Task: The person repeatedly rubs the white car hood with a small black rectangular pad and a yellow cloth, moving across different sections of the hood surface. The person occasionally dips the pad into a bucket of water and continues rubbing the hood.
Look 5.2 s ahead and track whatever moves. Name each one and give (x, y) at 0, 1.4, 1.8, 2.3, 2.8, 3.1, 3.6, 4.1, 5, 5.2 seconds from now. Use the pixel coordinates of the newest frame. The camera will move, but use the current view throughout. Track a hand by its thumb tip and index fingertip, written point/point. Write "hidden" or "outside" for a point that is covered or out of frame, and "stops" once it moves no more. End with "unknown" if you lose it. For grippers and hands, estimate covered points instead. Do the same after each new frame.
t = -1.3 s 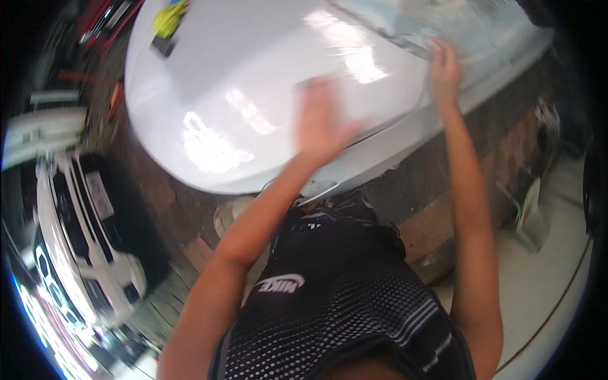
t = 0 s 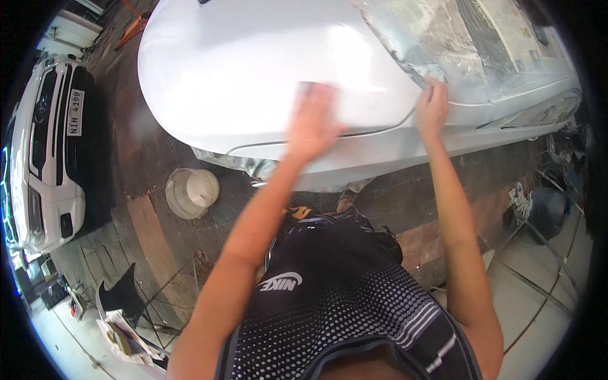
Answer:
black rectangular sanding pad: (314, 93) (216, 135) (241, 122) (197, 144) (229, 132) (199, 124) (197, 129) (168, 120) (206, 143) (284, 123)
left hand: (330, 119)/(318, 88) (246, 106)/(219, 118) (248, 106)/(227, 129) (212, 124)/(199, 138) (222, 128)/(202, 131) (209, 120)/(189, 124) (209, 129)/(190, 127) (179, 107)/(164, 126) (211, 121)/(205, 151) (289, 108)/(252, 132)
right hand: (426, 83)/(426, 76) (417, 93)/(414, 87) (419, 89)/(414, 82) (421, 85)/(416, 78) (437, 85)/(435, 78) (444, 84)/(451, 75) (450, 92)/(460, 82) unknown

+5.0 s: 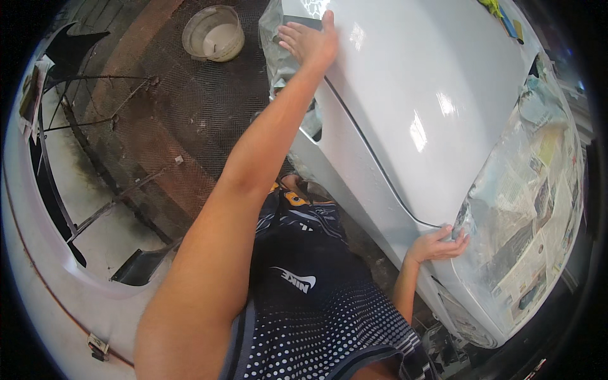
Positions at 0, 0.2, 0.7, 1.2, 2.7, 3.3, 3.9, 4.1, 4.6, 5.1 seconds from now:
black rectangular sanding pad: (303, 27) (369, 106) (330, 45) hidden (387, 180) (383, 140) (394, 131) (424, 188) (395, 120) (408, 151)
left hand: (336, 24)/(290, 28) (388, 107)/(343, 74) (385, 83)/(337, 59) unknown
right hand: (451, 226)/(464, 231) (447, 226)/(462, 230) (446, 222)/(464, 225) (446, 224)/(464, 228) (361, 266)/(372, 278) (313, 246)/(323, 250) (267, 250)/(271, 251) (241, 240)/(244, 240) (198, 201)/(194, 193) (219, 237)/(218, 232)

